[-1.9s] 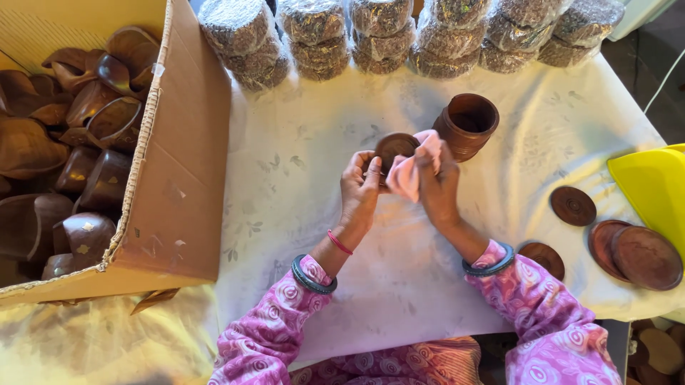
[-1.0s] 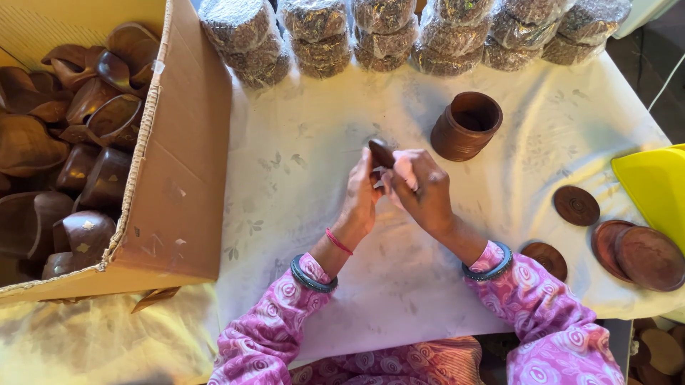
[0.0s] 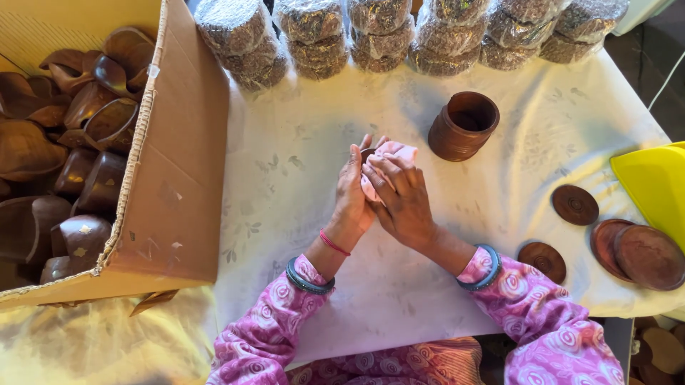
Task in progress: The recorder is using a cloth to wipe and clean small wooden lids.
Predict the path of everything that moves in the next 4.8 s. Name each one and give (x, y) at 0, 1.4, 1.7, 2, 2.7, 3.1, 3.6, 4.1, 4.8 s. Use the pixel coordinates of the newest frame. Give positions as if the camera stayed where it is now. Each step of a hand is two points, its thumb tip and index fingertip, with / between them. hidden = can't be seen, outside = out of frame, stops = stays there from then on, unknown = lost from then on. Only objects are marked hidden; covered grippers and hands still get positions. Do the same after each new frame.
pink cloth: (386, 164) (411, 170) (413, 170) (412, 170) (414, 171) (411, 171) (412, 170) (413, 170) (385, 171)
small round wooden lid: (369, 156) (447, 118) (468, 107) (468, 107) hidden hidden hidden hidden hidden
small round wooden lid: (575, 204) (575, 204) (575, 204) (575, 204) (575, 204) (575, 204) (575, 204) (562, 193) (431, 173)
left hand: (350, 148)/(372, 133) (399, 182)/(392, 158) (400, 186)/(394, 161) (402, 188)/(397, 163) (401, 189)/(401, 164) (403, 194)/(404, 166) (402, 194)/(403, 166) (404, 194)/(406, 167) (411, 177)/(414, 152)
right hand: (371, 197)/(367, 165) (456, 117)/(458, 101) (486, 102)/(488, 89) (477, 102)/(480, 94) (476, 105)/(483, 94) (494, 196)/(507, 169) (532, 211)/(554, 184) (553, 199)/(566, 196) (455, 156)/(451, 141)

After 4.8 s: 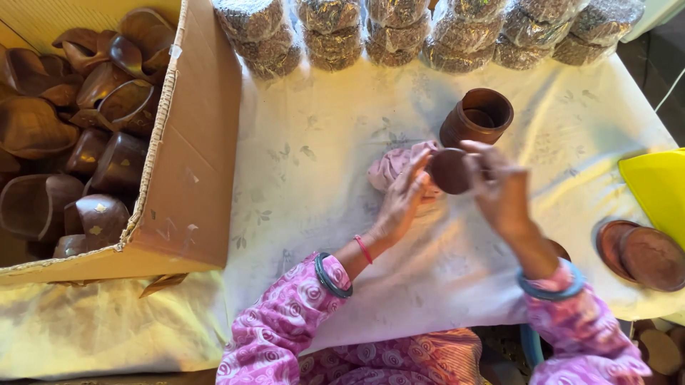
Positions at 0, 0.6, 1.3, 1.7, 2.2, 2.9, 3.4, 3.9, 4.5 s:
pink cloth: (398, 169) (384, 180) (376, 153) (374, 165) (388, 153) (380, 164) (381, 169) (390, 156) (404, 148)
small round wooden lid: (451, 171) (360, 157) (368, 171) (372, 173) (378, 176) (376, 187) (367, 168) (378, 175) (368, 160)
left hand: (425, 176)/(428, 152) (341, 133)/(366, 120) (357, 140)/(381, 132) (362, 142)/(389, 136) (366, 145)/(394, 137) (365, 144)/(384, 139) (353, 139)/(379, 129) (376, 147)/(391, 133) (353, 138)/(362, 133)
right hand: (470, 156)/(466, 142) (380, 195)/(386, 162) (376, 165)/(377, 150) (375, 187)/(373, 162) (389, 173)/(388, 151) (384, 178)/(380, 154) (381, 183)/(382, 161) (386, 172)/(387, 150) (402, 158)/(402, 149)

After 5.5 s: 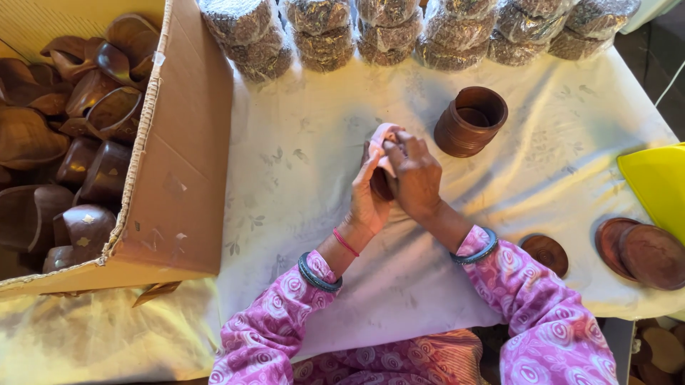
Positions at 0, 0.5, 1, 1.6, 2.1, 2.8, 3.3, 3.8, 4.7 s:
pink cloth: (383, 145) (382, 161) (373, 166) (389, 153) (391, 154) (391, 156) (397, 150) (396, 164) (412, 152)
small round wooden lid: (381, 181) (375, 179) (364, 151) (376, 176) (381, 180) (376, 171) (386, 180) (370, 158) (383, 145)
left hand: (374, 151)/(388, 134) (363, 148)/(388, 139) (349, 140)/(363, 126) (363, 146)/(392, 136) (369, 152)/(392, 145) (360, 147)/(394, 138) (377, 154)/(391, 167) (359, 146)/(366, 136) (368, 144)/(374, 144)
right hand: (386, 160)/(386, 140) (378, 180)/(382, 156) (368, 186)/(372, 160) (389, 166)/(392, 143) (386, 173)/(390, 151) (392, 167)/(395, 144) (394, 161)/(400, 139) (391, 160)/(387, 157) (404, 160)/(402, 152)

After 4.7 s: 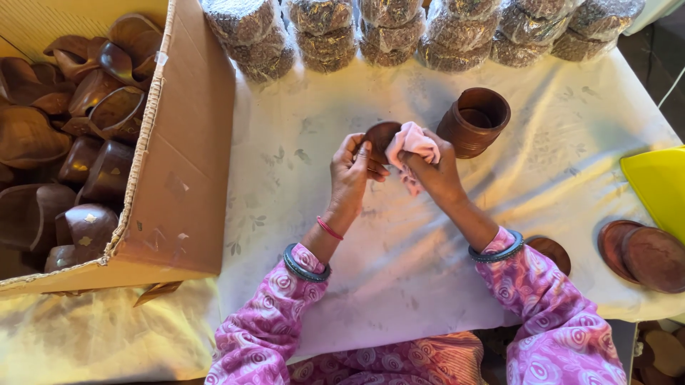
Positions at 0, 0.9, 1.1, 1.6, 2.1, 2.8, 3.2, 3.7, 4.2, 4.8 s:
pink cloth: (412, 151) (396, 161) (382, 179) (411, 141) (411, 145) (390, 157) (401, 155) (405, 149) (386, 171) (381, 191)
small round wooden lid: (383, 143) (373, 147) (362, 153) (391, 172) (385, 159) (378, 178) (388, 181) (386, 171) (378, 162) (369, 151)
left hand: (368, 142)/(375, 142) (351, 135)/(372, 128) (335, 130)/(363, 121) (380, 152)/(395, 131) (370, 144)/(392, 131) (364, 148)/(373, 127) (381, 151)/(397, 137) (389, 155)/(389, 130) (372, 149)/(388, 134) (349, 139)/(363, 118)
right hand: (404, 158)/(403, 151) (390, 165)/(399, 149) (376, 186)/(380, 166) (404, 153)/(411, 129) (400, 161)/(409, 133) (387, 166)/(396, 138) (390, 171)/(401, 150) (399, 158)/(408, 135) (380, 184)/(387, 162) (385, 206)/(384, 177)

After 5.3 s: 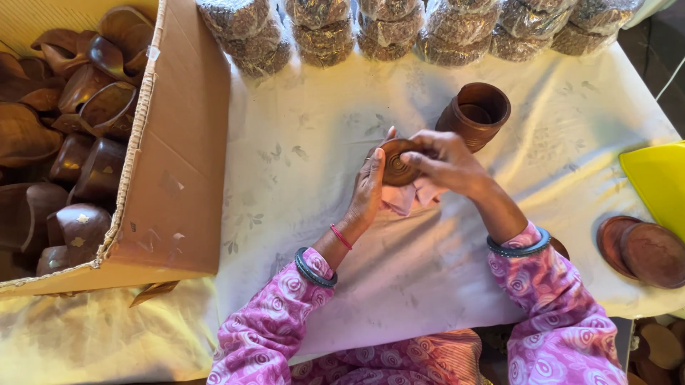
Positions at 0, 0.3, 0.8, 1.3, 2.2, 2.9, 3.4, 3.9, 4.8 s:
pink cloth: (410, 196) (417, 186) (420, 186) (421, 186) (423, 185) (402, 203) (392, 211) (364, 187) (370, 194)
small round wooden lid: (399, 161) (508, 85) (488, 110) hidden hidden hidden hidden hidden hidden
small round wooden lid: (560, 249) hidden hidden hidden (537, 214) (345, 156) (356, 163) (351, 161) (371, 154)
left hand: (378, 151)/(394, 134) (392, 158)/(399, 144) (402, 166)/(406, 155) (406, 169)/(407, 162) (406, 168)/(408, 163) (330, 132)/(352, 119) (346, 136)/(363, 126) (338, 136)/(364, 127) (341, 136)/(377, 129)
right hand: (405, 160)/(403, 159) (521, 87)/(526, 80) (499, 104)/(497, 99) (515, 96)/(517, 90) (520, 241)/(537, 192) (407, 203)/(406, 158) (407, 205)/(383, 182) (367, 184)/(368, 163) (368, 186)/(360, 168)

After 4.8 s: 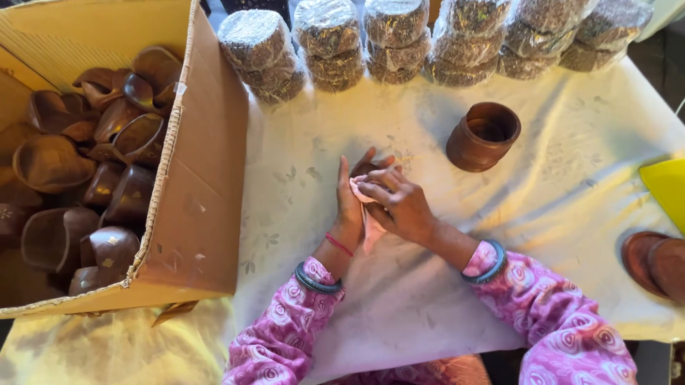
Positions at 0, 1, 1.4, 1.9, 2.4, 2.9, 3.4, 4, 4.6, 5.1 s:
pink cloth: (369, 212) (377, 197) (377, 199) (375, 197) (380, 190) (361, 198) (375, 183) (370, 188) (375, 179) (368, 179)
small round wooden lid: (364, 174) (360, 187) (365, 192) (362, 193) (370, 200) (364, 191) (358, 183) hidden hidden hidden
left hand: (340, 158)/(375, 149) (345, 163)/(375, 153) (353, 163)/(383, 160) (349, 162)/(379, 157) (367, 166)/(384, 167) (345, 165)/(360, 165) (347, 163)/(356, 169) (344, 166)/(380, 159) (366, 170)/(385, 162) (333, 161)/(360, 160)
right hand: (367, 204)/(359, 187) (372, 181)/(370, 166) (377, 182)/(371, 160) (376, 182)/(371, 159) (384, 175)/(381, 152) (364, 200)/(356, 176) (383, 172)/(383, 154) (367, 185)/(371, 162) (377, 176)/(378, 154) (366, 192)/(375, 158)

